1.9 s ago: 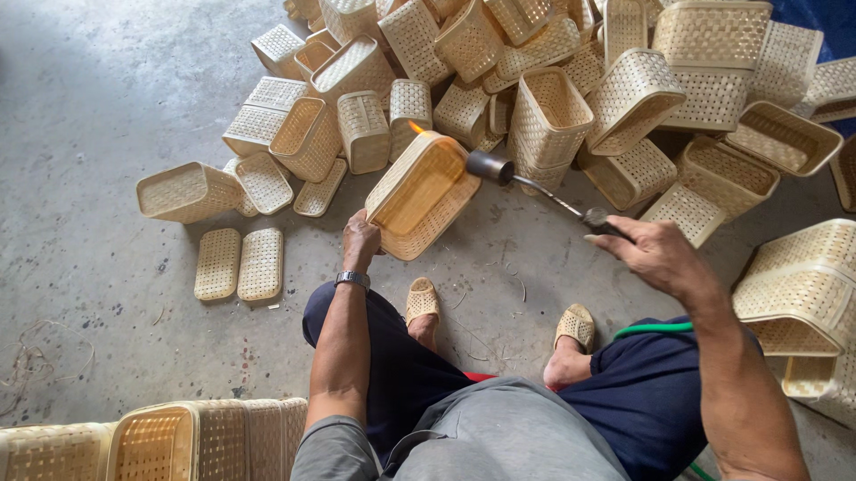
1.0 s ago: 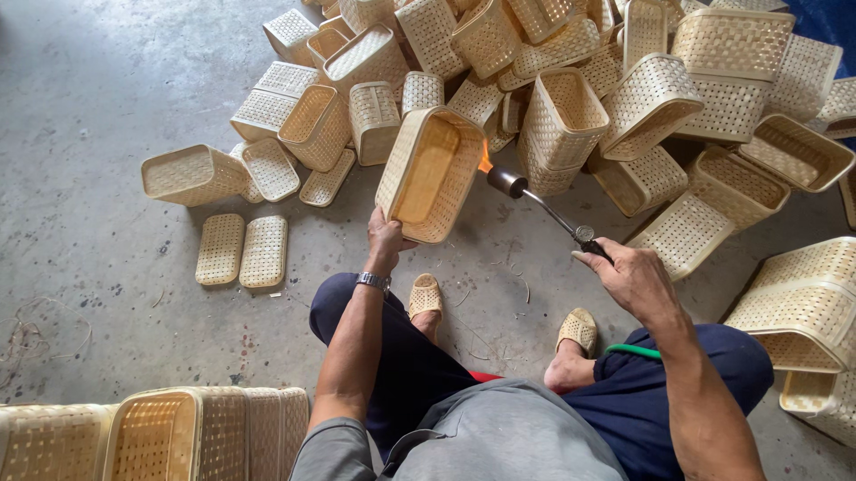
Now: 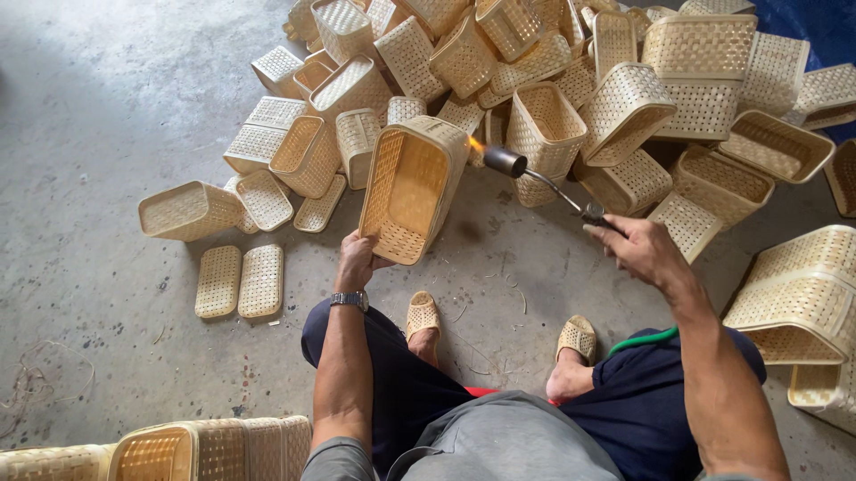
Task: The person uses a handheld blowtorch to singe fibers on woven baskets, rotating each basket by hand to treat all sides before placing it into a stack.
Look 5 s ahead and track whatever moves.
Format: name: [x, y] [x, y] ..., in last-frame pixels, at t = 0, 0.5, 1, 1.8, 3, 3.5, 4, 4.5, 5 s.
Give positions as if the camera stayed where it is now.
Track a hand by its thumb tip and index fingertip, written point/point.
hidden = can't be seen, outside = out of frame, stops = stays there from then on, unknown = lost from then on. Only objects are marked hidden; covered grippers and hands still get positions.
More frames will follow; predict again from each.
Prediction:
handheld blowtorch: [559, 192] [500, 202] [489, 194] [479, 224] [451, 214] [467, 166] [489, 219] [524, 219] [572, 204]
woven rectangular basket: [413, 188] [416, 187] [415, 179] [420, 171] [419, 165] [426, 180] [389, 168] [401, 169] [410, 187]
left hand: [376, 231]/[383, 223] [390, 242]/[365, 214] [395, 241]/[366, 213] [396, 237]/[369, 209] [403, 227]/[401, 209] [407, 235]/[405, 216] [385, 229]/[386, 216] [363, 223]/[368, 219] [341, 204]/[353, 192]
right hand: [596, 234]/[590, 226] [525, 243]/[533, 234] [508, 236]/[521, 233] [501, 252]/[519, 251] [477, 237]/[490, 240] [484, 205]/[501, 204] [526, 264]/[530, 257] [564, 263]/[559, 264] [605, 237]/[601, 248]

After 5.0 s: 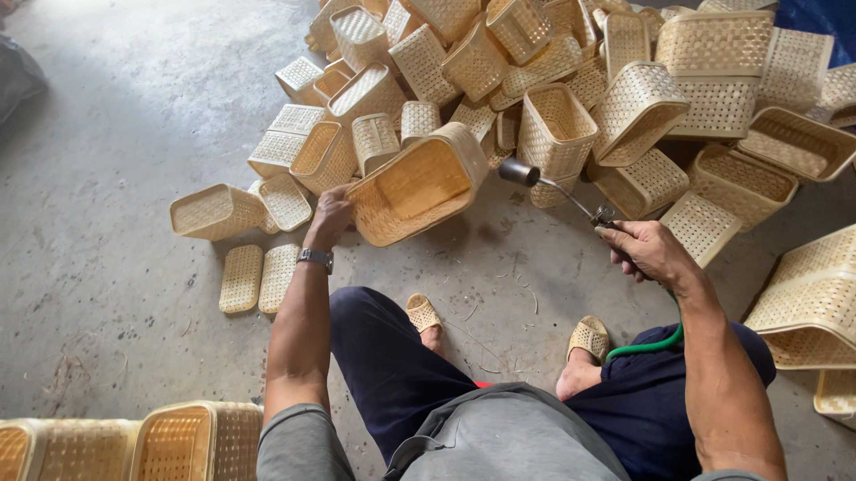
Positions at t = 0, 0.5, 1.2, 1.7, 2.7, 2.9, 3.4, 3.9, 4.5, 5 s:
handheld blowtorch: [572, 199] [548, 165] hidden hidden [515, 188] [538, 187] [558, 178] [600, 193] [576, 203] [530, 189]
woven rectangular basket: [417, 186] [272, 189] outside outside [64, 446] stops
woven rectangular basket: [376, 142] [376, 142] [376, 142] [376, 142] [376, 142] [376, 142] [376, 142] [376, 142] [358, 169] [440, 224]
left hand: [350, 202]/[362, 190] [183, 221]/[175, 203] outside outside [167, 442]/[86, 437] [260, 362]/[217, 340] [383, 236]/[366, 203] [391, 194]/[369, 164] [383, 218]/[370, 186] [444, 274]/[435, 271]
right hand: [605, 232]/[602, 243] [567, 198]/[571, 213] [494, 232]/[493, 245] [499, 226]/[498, 237] [528, 222]/[531, 233] [545, 223]/[545, 233] [563, 223]/[560, 233] [605, 244]/[606, 255] [586, 246]/[592, 249] [545, 228]/[549, 223]

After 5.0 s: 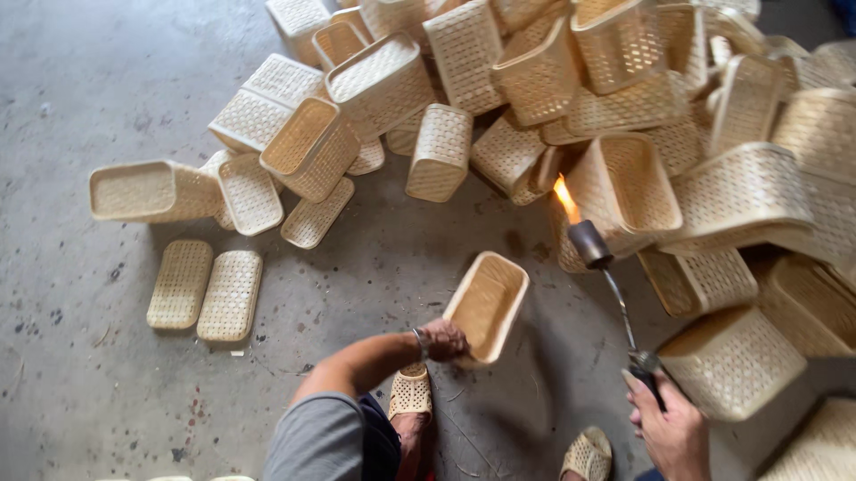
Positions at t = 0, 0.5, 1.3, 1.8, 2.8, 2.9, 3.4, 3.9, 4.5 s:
handheld blowtorch: [623, 310] [633, 337] [647, 433] [653, 446] [632, 395] [624, 388] [605, 394] [568, 396] [626, 413]
woven rectangular basket: [483, 309] [539, 380] [543, 322] [496, 337] [487, 354] [486, 354] [489, 319] [490, 308] [494, 347]
left hand: [464, 338]/[453, 333] [502, 399]/[468, 377] [478, 326]/[484, 302] [438, 330]/[439, 302] [442, 338]/[425, 295] [445, 340]/[422, 295] [448, 328]/[404, 285] [451, 323]/[404, 285] [448, 343]/[431, 296]
right hand: [634, 383]/[636, 368] [639, 412]/[645, 396] outside outside [643, 472]/[662, 464] [631, 457]/[655, 455] [612, 462]/[643, 467] [578, 455]/[603, 457] outside

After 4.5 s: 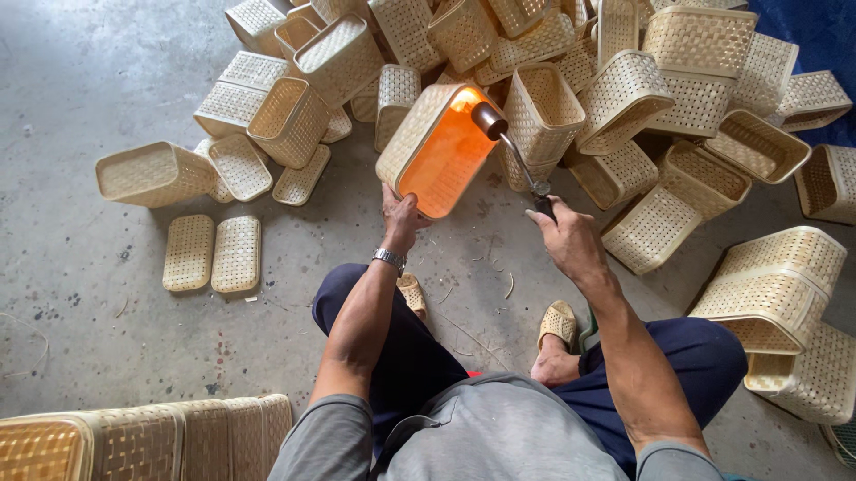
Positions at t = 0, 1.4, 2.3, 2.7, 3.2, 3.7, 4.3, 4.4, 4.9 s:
handheld blowtorch: [520, 163] [544, 199] [557, 212] [533, 225] [527, 223] [516, 220] [513, 227] [503, 233] [518, 221]
woven rectangular basket: [439, 150] [438, 168] [428, 198] [424, 188] [430, 208] [392, 213] [424, 219] [422, 220] [423, 211]
left hand: [414, 197]/[396, 173] [394, 194]/[391, 183] [369, 179]/[371, 173] [373, 174]/[371, 167] [389, 176]/[382, 173] [399, 193]/[389, 170] [410, 208]/[414, 190] [410, 207]/[413, 191] [419, 206]/[417, 201]
right hand: [532, 214]/[541, 211] [574, 248]/[575, 237] [592, 253]/[587, 261] [572, 261]/[566, 262] [558, 260]/[552, 258] [541, 261]/[536, 253] [536, 265]/[539, 265] [537, 265]/[540, 267] [546, 257]/[546, 262]

